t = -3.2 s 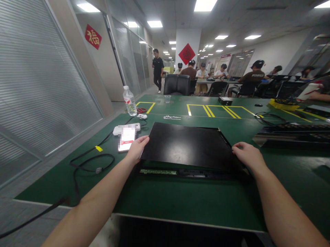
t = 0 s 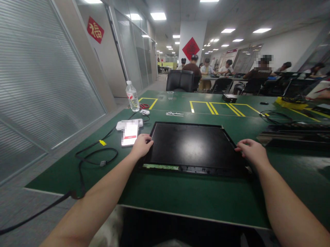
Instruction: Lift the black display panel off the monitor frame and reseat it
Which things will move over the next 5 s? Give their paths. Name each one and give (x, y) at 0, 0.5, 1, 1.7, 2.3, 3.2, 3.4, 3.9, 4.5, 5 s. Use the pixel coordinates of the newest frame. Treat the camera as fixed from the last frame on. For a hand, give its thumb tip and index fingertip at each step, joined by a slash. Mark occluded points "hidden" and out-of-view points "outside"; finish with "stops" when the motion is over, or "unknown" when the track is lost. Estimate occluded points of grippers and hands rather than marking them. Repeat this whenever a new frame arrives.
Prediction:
left hand: (153, 142)/(153, 142) (153, 142)/(154, 140) (148, 142)/(147, 143) (147, 142)/(147, 145) (145, 141)/(145, 143) (152, 137)/(146, 137) (152, 136)/(146, 136) (153, 135)/(150, 136) (155, 135)/(148, 133) (156, 132)/(152, 131)

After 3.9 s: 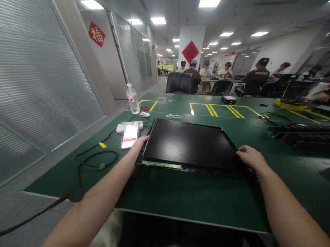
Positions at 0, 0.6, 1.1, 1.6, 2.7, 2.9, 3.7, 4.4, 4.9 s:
black display panel: (190, 143) (190, 142) (189, 141) (189, 141) (190, 140) (190, 140) (193, 133) (210, 135) (238, 135)
left hand: (153, 137)/(150, 138) (155, 137)/(148, 135) (155, 135)/(152, 133) (155, 134)/(153, 133) (154, 134)/(155, 129) (155, 136)/(156, 129) (147, 133)/(150, 124) (156, 135)/(154, 131) (158, 143)/(158, 136)
right hand: (236, 152)/(236, 152) (236, 152)/(236, 152) (236, 151)/(235, 152) (236, 151)/(235, 152) (236, 152)/(235, 151) (236, 152)/(235, 152) (240, 140)/(237, 137) (256, 139)/(246, 136) unknown

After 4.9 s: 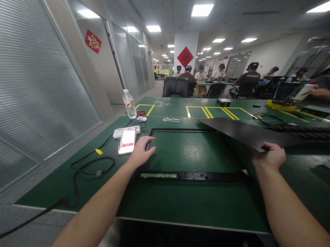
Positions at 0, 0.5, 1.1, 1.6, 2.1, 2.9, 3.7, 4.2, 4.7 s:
black display panel: (233, 136) (258, 135) (256, 135) (255, 134) (238, 131) (209, 138) (187, 140) (183, 140) (185, 145)
left hand: (155, 148)/(155, 141) (156, 151)/(157, 146) (157, 153)/(159, 149) (157, 153)/(159, 149) (157, 149)/(159, 144) (149, 136)/(150, 140) (144, 139)/(147, 133) (145, 139)/(145, 132) (153, 146)/(150, 141)

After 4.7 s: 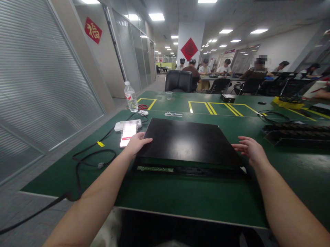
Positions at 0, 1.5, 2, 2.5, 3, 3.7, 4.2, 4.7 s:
right hand: (238, 144)/(238, 138) (240, 138)/(237, 140) (239, 137)/(237, 140) (235, 141)/(233, 143) (233, 142)/(232, 145) (231, 142)/(229, 146) stops

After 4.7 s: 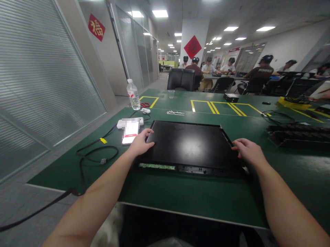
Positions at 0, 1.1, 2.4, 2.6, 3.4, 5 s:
left hand: (154, 143)/(153, 134) (153, 144)/(151, 141) (151, 143)/(151, 139) (151, 143)/(151, 139) (145, 142)/(143, 144) (156, 131)/(148, 135)
right hand: (233, 142)/(232, 144) (233, 142)/(233, 144) (234, 143)/(233, 146) (233, 143)/(234, 146) (233, 148)/(235, 147) (237, 150)/(233, 147)

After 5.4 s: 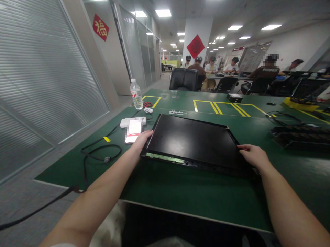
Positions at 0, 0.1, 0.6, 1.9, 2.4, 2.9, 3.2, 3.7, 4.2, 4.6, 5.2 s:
black display panel: (193, 139) (193, 139) (194, 139) (194, 140) (194, 141) (192, 142) (190, 142) (190, 142) (189, 140) (192, 137) (202, 135)
black monitor frame with green circuit strip: (194, 163) (194, 163) (195, 165) (194, 168) (194, 169) (192, 169) stops
left hand: (156, 131)/(153, 133) (157, 131)/(153, 132) (160, 133)/(152, 129) (162, 136)/(158, 136) (161, 138)/(157, 138) (154, 135)/(152, 139) (157, 139)/(150, 142) (156, 138)/(151, 141) (157, 134)/(153, 136) (160, 130)/(153, 130) (159, 131)/(152, 133)
right hand: (240, 151)/(236, 148) (240, 151)/(236, 148) (241, 152)/(236, 148) (243, 154)/(236, 148) (243, 154)/(236, 148) (241, 154)/(234, 148) (239, 154)/(232, 148) (238, 154)/(232, 148) (237, 152)/(232, 147) (235, 143)/(235, 145) (253, 133)/(237, 136)

